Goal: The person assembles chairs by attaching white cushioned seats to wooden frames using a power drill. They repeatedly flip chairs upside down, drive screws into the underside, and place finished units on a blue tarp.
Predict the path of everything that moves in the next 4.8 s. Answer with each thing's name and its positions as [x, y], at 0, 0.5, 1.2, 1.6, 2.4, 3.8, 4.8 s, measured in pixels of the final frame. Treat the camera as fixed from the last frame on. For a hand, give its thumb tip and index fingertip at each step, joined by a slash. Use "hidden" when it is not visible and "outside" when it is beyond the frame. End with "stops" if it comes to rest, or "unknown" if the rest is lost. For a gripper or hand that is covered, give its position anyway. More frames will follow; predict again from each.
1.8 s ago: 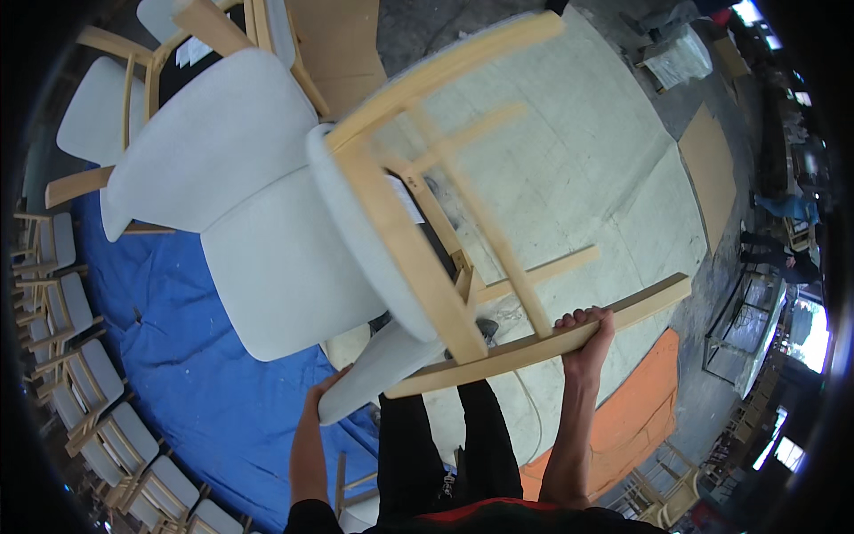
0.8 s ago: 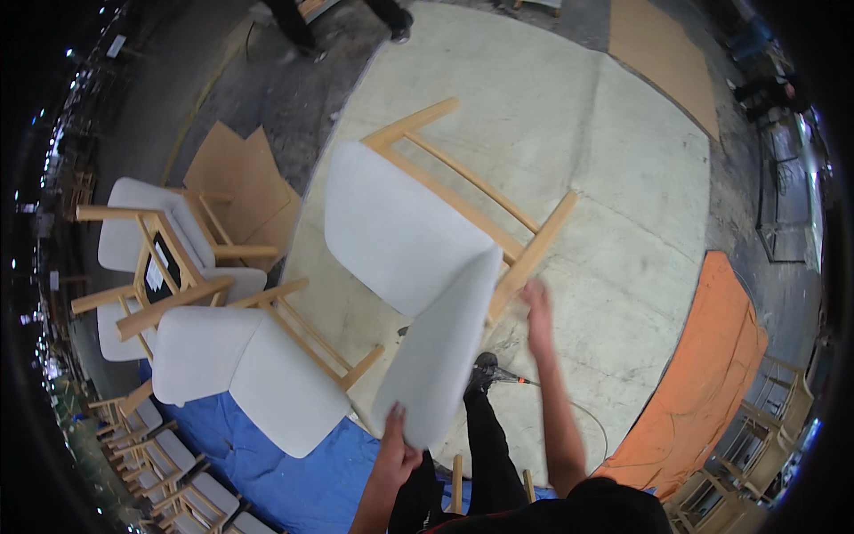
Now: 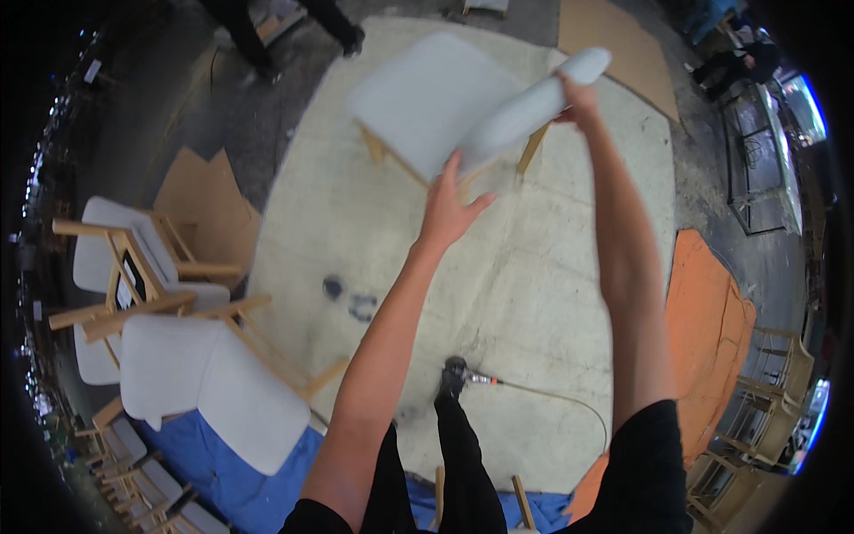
wooden chair with white cushions: [514, 511] [514, 511] [514, 511] outside outside outside [219, 505]
left hand: [493, 206]/[457, 162] [334, 469]/[330, 471] outside outside outside outside outside
right hand: [550, 72]/[567, 88] [487, 362]/[492, 355] [375, 249]/[369, 251] [333, 465]/[327, 466] outside outside [300, 497]/[291, 487]

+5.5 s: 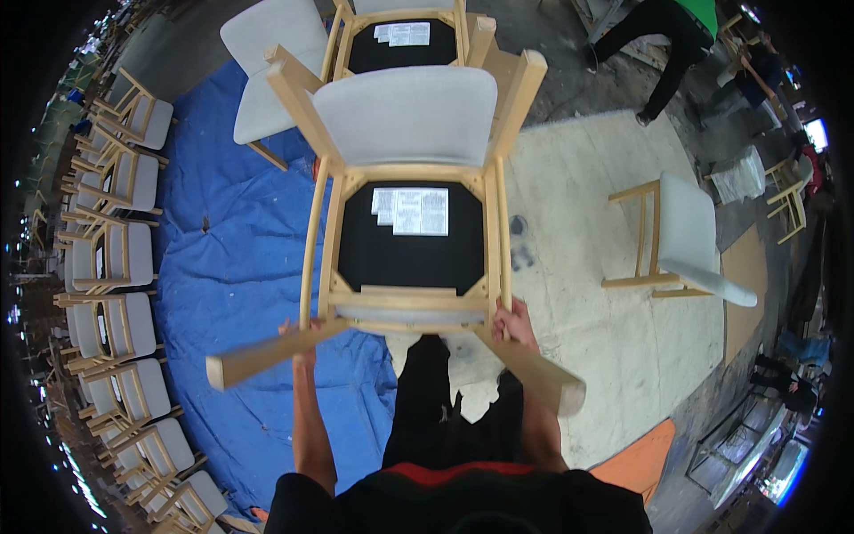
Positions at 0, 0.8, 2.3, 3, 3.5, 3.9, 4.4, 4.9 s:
power drill with air hose: [514, 360] [514, 360] [559, 396] [414, 359] [389, 238] [388, 234] stops
left hand: [288, 322]/[309, 329] [280, 346]/[297, 333] [205, 415]/[198, 402] [310, 193]/[288, 183] [331, 177]/[323, 183] stops
right hand: [496, 317]/[498, 307] [480, 316]/[479, 308] [551, 418]/[555, 398] [409, 392]/[429, 361] [383, 258]/[399, 241] [383, 255]/[401, 242] [390, 256]/[408, 234] [392, 256]/[410, 234]

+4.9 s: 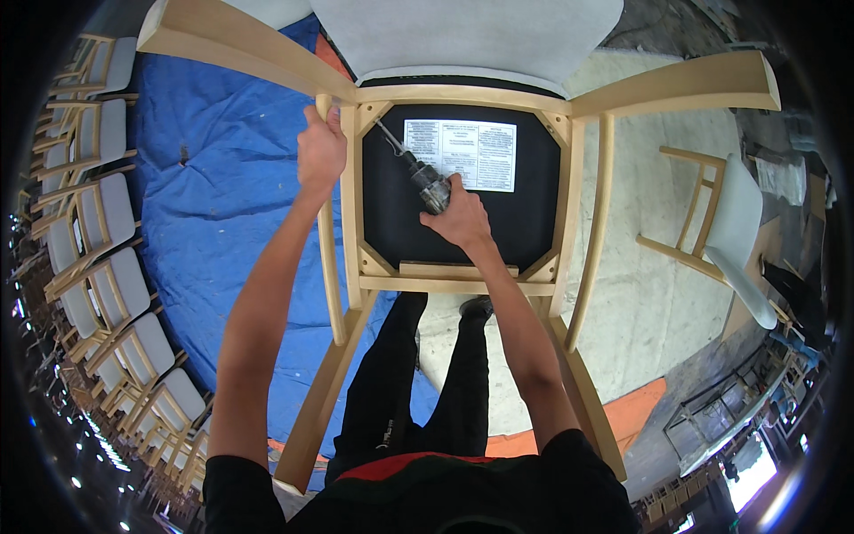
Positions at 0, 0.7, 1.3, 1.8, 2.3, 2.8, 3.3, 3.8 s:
power drill with air hose: [430, 187] [479, 235] [483, 200] [488, 196] [480, 185] [481, 188] [470, 248] [505, 422]
left hand: [335, 108]/[321, 116] [330, 111]/[318, 117] [332, 108]/[321, 112] [332, 108]/[321, 112] [328, 110]/[317, 111] [330, 110]/[318, 115] [323, 108]/[326, 121] [345, 254]/[327, 269]
right hand: [426, 219]/[452, 185] [456, 241]/[468, 236] [463, 193]/[474, 201] [466, 188]/[478, 196] [455, 176]/[474, 191] [457, 177]/[479, 195] [439, 267]/[477, 255] [485, 427]/[498, 424]

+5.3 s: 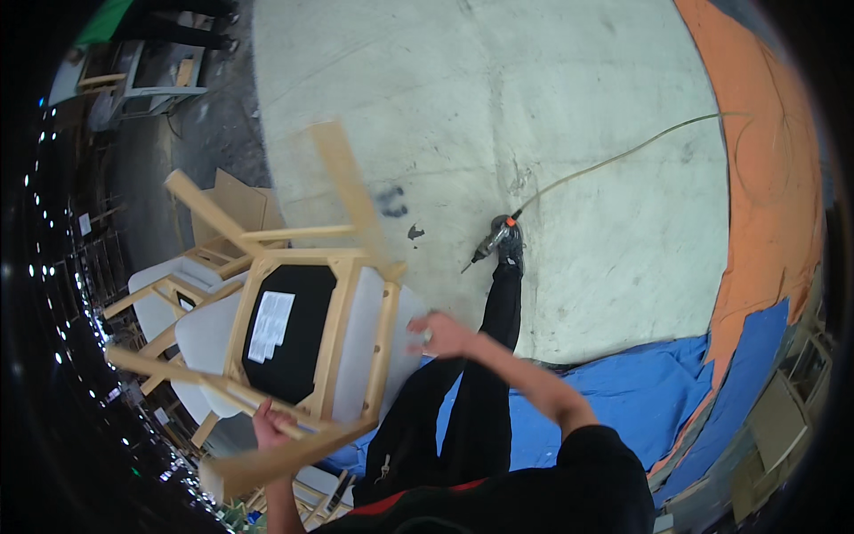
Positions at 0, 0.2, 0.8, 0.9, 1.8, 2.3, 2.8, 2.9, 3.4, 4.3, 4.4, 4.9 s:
wooden chair with white cushions: [300, 334] [298, 322] [245, 326] [255, 317] [286, 293] [270, 236] [224, 120] [248, 90] [362, 5] outside [392, 3] [392, 3]
wooden chair with white cushions: [207, 340] [207, 340] [207, 340] [207, 340] [207, 340] [207, 340] [207, 340] [207, 340] [207, 340] [207, 340] [251, 377] [264, 411]
left hand: [265, 399]/[264, 422] [272, 369]/[275, 385] [272, 357]/[288, 351] [326, 389]/[336, 381] [272, 435]/[283, 435] [151, 323]/[165, 339] [134, 27]/[126, 44] outside/[145, 15] outside [209, 385]/[190, 379] [221, 394]/[205, 388] [249, 439]/[239, 443]
right hand: [413, 351]/[412, 326] [308, 461]/[293, 404] [220, 357]/[219, 337] [212, 338]/[212, 320] [276, 87]/[289, 87] [267, 55]/[310, 24] [112, 189]/[138, 120] [143, 151]/[167, 74] outside [419, 27]/outside [347, 200]/[351, 185] [212, 395]/[198, 370]

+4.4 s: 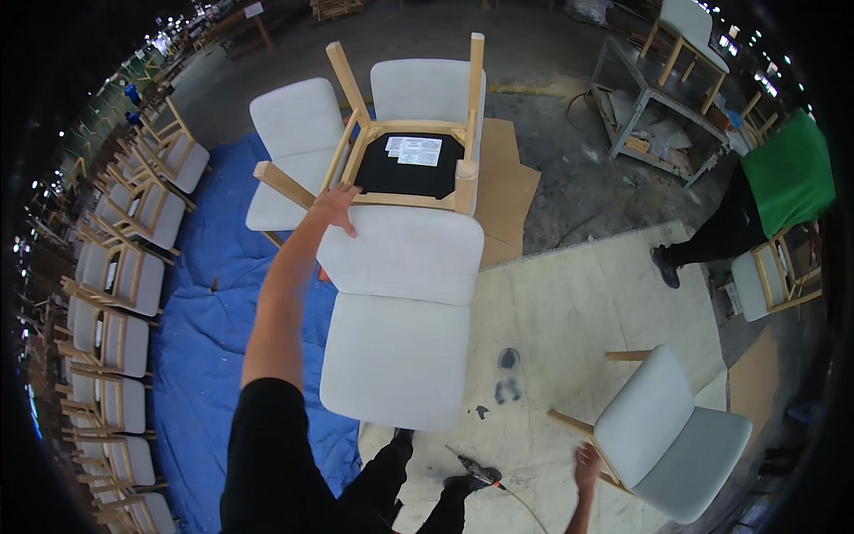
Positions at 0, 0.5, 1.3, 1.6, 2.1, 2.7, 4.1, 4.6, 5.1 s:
wooden chair with white cushions: [398, 307] [383, 365] [310, 384] [269, 380] [252, 394] stops
power drill with air hose: [478, 471] [478, 471] [478, 471] [478, 471] [478, 471] [478, 471] [481, 425] [477, 435] [510, 428]
left hand: [352, 228]/[355, 190] [323, 334]/[306, 308] [247, 433]/[224, 432] [207, 414]/[195, 415] [185, 421]/[177, 432] [275, 454]/[262, 442] unknown
right hand: [578, 451]/[584, 445] [432, 346]/[461, 311] [266, 351]/[267, 306] [396, 434]/[405, 416] [496, 483]/[507, 473] [462, 464]/[469, 458] [487, 412]/[483, 397] [478, 418]/[473, 406] [489, 411]/[493, 400]

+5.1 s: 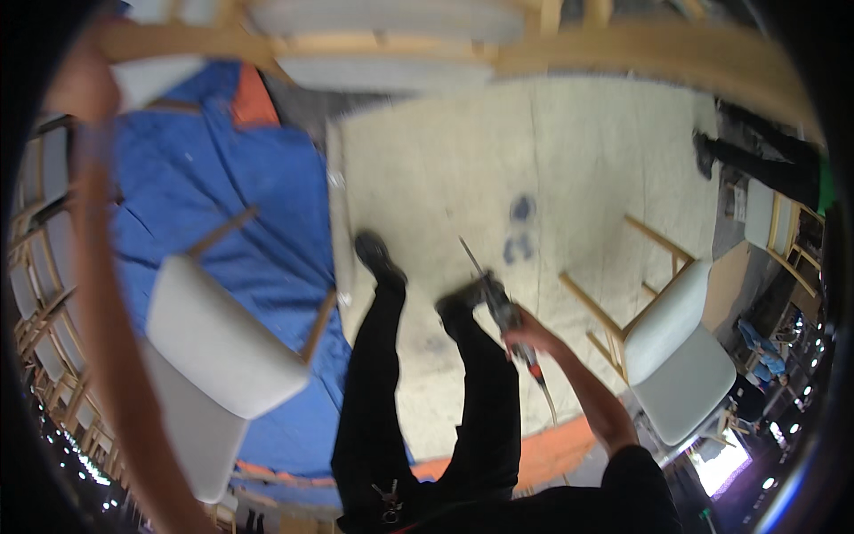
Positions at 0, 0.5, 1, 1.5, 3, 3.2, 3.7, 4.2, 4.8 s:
power drill with air hose: [503, 311] [383, 8] outside outside outside outside outside outside outside

